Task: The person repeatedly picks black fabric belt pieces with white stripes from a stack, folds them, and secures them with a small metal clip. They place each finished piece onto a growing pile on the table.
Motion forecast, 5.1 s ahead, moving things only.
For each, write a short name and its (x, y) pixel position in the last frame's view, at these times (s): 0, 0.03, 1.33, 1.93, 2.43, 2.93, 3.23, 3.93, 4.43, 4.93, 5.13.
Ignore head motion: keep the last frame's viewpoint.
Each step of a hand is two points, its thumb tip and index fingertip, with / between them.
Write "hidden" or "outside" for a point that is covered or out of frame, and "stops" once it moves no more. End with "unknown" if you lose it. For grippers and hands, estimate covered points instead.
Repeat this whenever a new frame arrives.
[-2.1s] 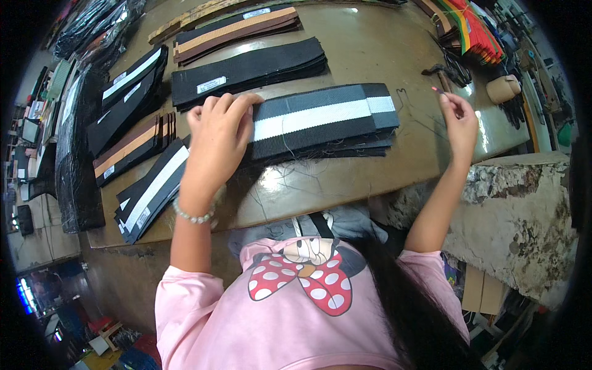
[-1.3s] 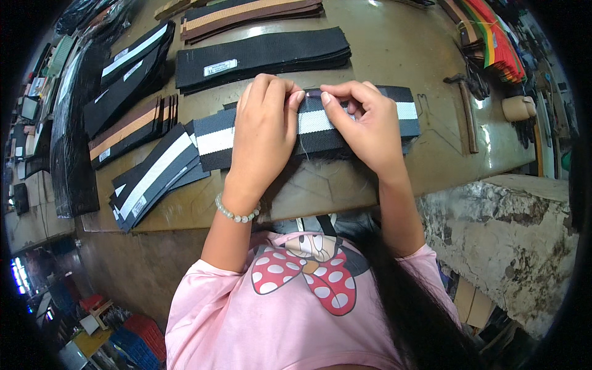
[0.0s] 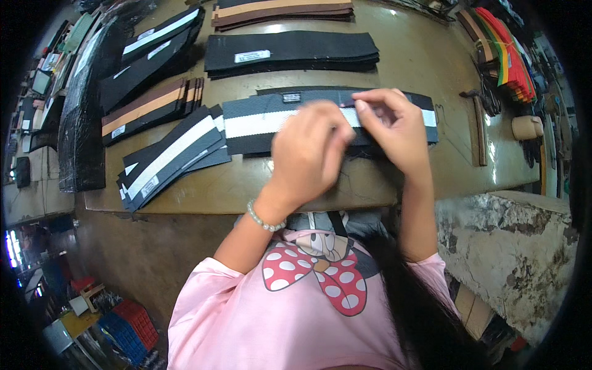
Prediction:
small purple thread cutter with pink tip: (350, 105) (353, 100) (315, 87) (289, 92) (394, 65) (450, 125) (482, 124) (352, 117) (315, 129) (322, 125) (311, 136)
black and grey belt piece with white stripe: (326, 120) (326, 120) (326, 120) (326, 120) (326, 120) (207, 114) (183, 152) (177, 159) stops
left hand: (348, 137)/(339, 129) (353, 155)/(342, 147) (273, 84)/(269, 83) (273, 106)/(266, 103) (347, 182)/(337, 174) (146, 121)/(166, 85) (162, 149)/(162, 134) (290, 148)/(289, 141) (296, 152)/(288, 136) (299, 147)/(297, 137) (290, 146)/(288, 139)
right hand: (358, 106)/(358, 97) (360, 103)/(359, 94) (320, 91)/(321, 86) (297, 96)/(300, 89) (407, 76)/(400, 65) (456, 132)/(454, 123) (486, 131)/(484, 125) (372, 126)/(369, 115) (325, 133)/(324, 123) (329, 128)/(330, 119) (321, 137)/(320, 128)

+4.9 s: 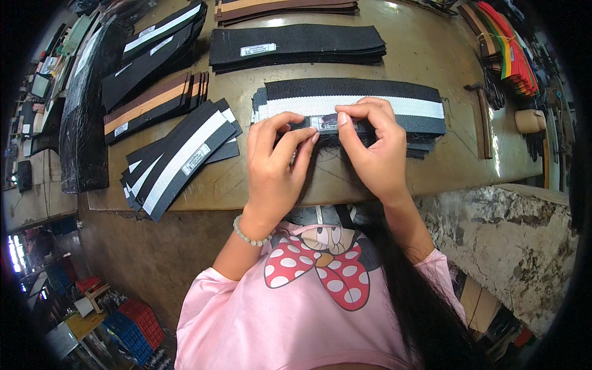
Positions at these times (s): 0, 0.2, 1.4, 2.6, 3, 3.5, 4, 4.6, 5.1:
small purple thread cutter with pink tip: (331, 117) (321, 128) (484, 96) (394, 128) (434, 106) (412, 122) (403, 131) (471, 116) (494, 120)
black and grey belt piece with white stripe: (358, 105) (358, 105) (358, 105) (358, 105) (358, 105) (358, 105) (358, 105) (358, 105) (368, 95)
left hand: (308, 140)/(307, 130) (299, 139)/(297, 131) (329, 162)/(320, 163) (372, 143)/(371, 137) (387, 134)/(386, 126) (395, 141)/(396, 129) (391, 171)/(390, 158) (315, 118)/(330, 104) (329, 117)/(343, 98)
right hand: (339, 121)/(339, 111) (330, 130)/(330, 120) (487, 109)/(482, 102) (402, 128)/(402, 118) (435, 110)/(432, 104) (418, 124)/(417, 117) (413, 129)/(413, 122) (480, 121)/(473, 110) (500, 132)/(496, 117)

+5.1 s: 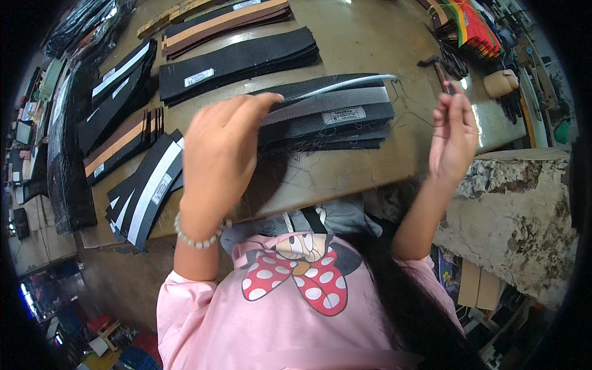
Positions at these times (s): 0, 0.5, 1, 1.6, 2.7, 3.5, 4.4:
small purple thread cutter with pink tip: (450, 88) (311, 88) (296, 98) (320, 93) (228, 133) (235, 115) (420, 72)
black and grey belt piece with white stripe: (296, 97) (291, 127) (287, 132) (287, 132) (287, 132) (287, 132) (251, 115)
left hand: (260, 129)/(268, 108) (261, 115)/(267, 90) (278, 102)/(274, 95) (279, 159)/(275, 147) (216, 144)/(210, 141) (186, 145)/(182, 144) (206, 160)/(217, 132)
right hand: (458, 99)/(452, 85) (329, 86)/(325, 80) (307, 98)/(310, 94) (331, 91)/(332, 87) (239, 124)/(238, 117) (245, 113)/(247, 108) (421, 75)/(413, 63)

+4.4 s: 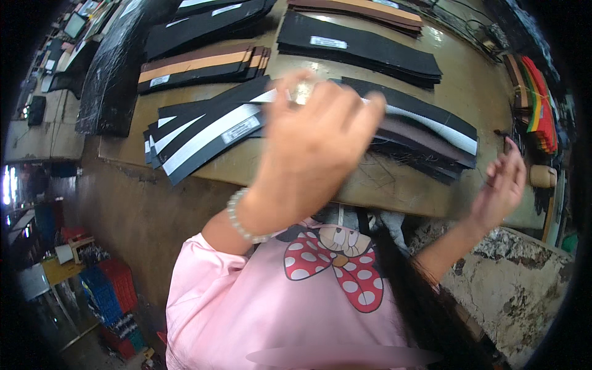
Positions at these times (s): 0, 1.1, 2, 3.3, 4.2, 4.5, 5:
small purple thread cutter with pink tip: (508, 146) (399, 135) (416, 132) (406, 148) (429, 150) (446, 144) (464, 144)
black and grey belt piece with white stripe: (393, 110) (228, 117) stops
left hand: (337, 127)/(361, 108) (367, 148)/(373, 138) (377, 170)/(376, 162) (383, 153)/(386, 148) (412, 150)/(414, 144) (422, 133)/(418, 128) (432, 125)/(427, 119)
right hand: (509, 149)/(505, 136) (409, 137)/(410, 129) (426, 138)/(426, 128) (419, 149)/(423, 140) (436, 156)/(439, 150) (451, 149)/(452, 144) (469, 150)/(468, 146)

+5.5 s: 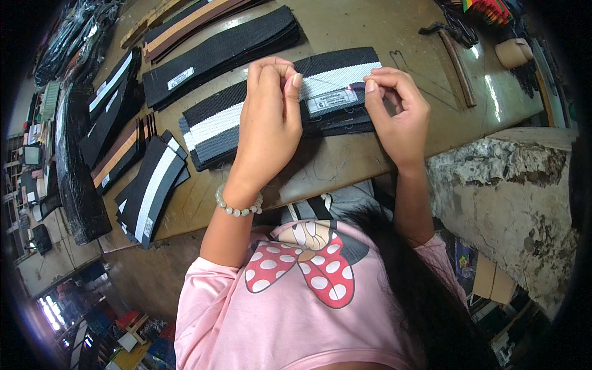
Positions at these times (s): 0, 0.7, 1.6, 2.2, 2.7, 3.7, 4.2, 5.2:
small purple thread cutter with pink tip: (357, 85) (312, 96) (315, 92) (368, 85) (377, 74) (361, 87) (373, 75) (448, 25)
left hand: (297, 78)/(290, 78) (295, 78)/(289, 79) (289, 74)/(289, 76) (367, 177)/(375, 171) (352, 96)/(351, 87) (334, 93)/(329, 85) (347, 100)/(339, 98) (282, 126)/(283, 110)
right hand: (368, 85)/(371, 80) (324, 97)/(325, 89) (326, 93)/(328, 89) (381, 77)/(376, 71) (388, 71)/(381, 65) (375, 83)/(372, 78) (383, 77)/(378, 73) (442, 16)/(443, 19)

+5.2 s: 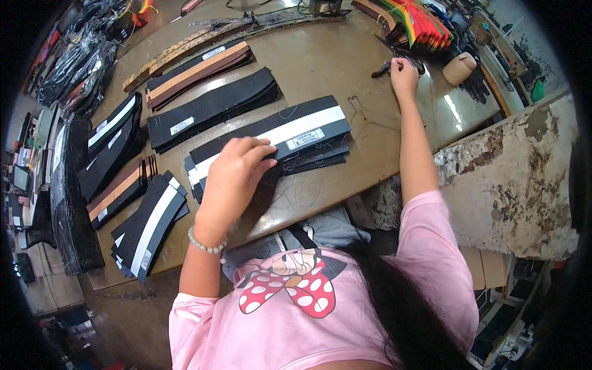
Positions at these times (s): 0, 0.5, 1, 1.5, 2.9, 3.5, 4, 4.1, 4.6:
small purple thread cutter with pink tip: (398, 63) (386, 57) (301, 111) (291, 128) (266, 138) (286, 117) (295, 106) (296, 105) (355, 79)
black and grey belt piece with white stripe: (269, 139) (247, 152) (260, 157) (254, 156) (254, 156) (254, 156) (254, 156) (254, 156) (250, 141)
left hand: (267, 164)/(268, 152) (224, 139)/(229, 127) (294, 140)/(277, 127) (279, 144)/(276, 138) (248, 159)/(244, 158) (289, 242)/(294, 230) (187, 231)/(182, 227) (193, 230)/(185, 223) (223, 171)/(226, 154)
right hand: (392, 56)/(394, 58) (385, 60)/(386, 60) (306, 114)/(307, 110) (300, 130)/(301, 123) (276, 141)/(277, 133) (292, 118)/(293, 113) (304, 105)/(301, 104) (305, 105)/(302, 103) (360, 87)/(352, 81)

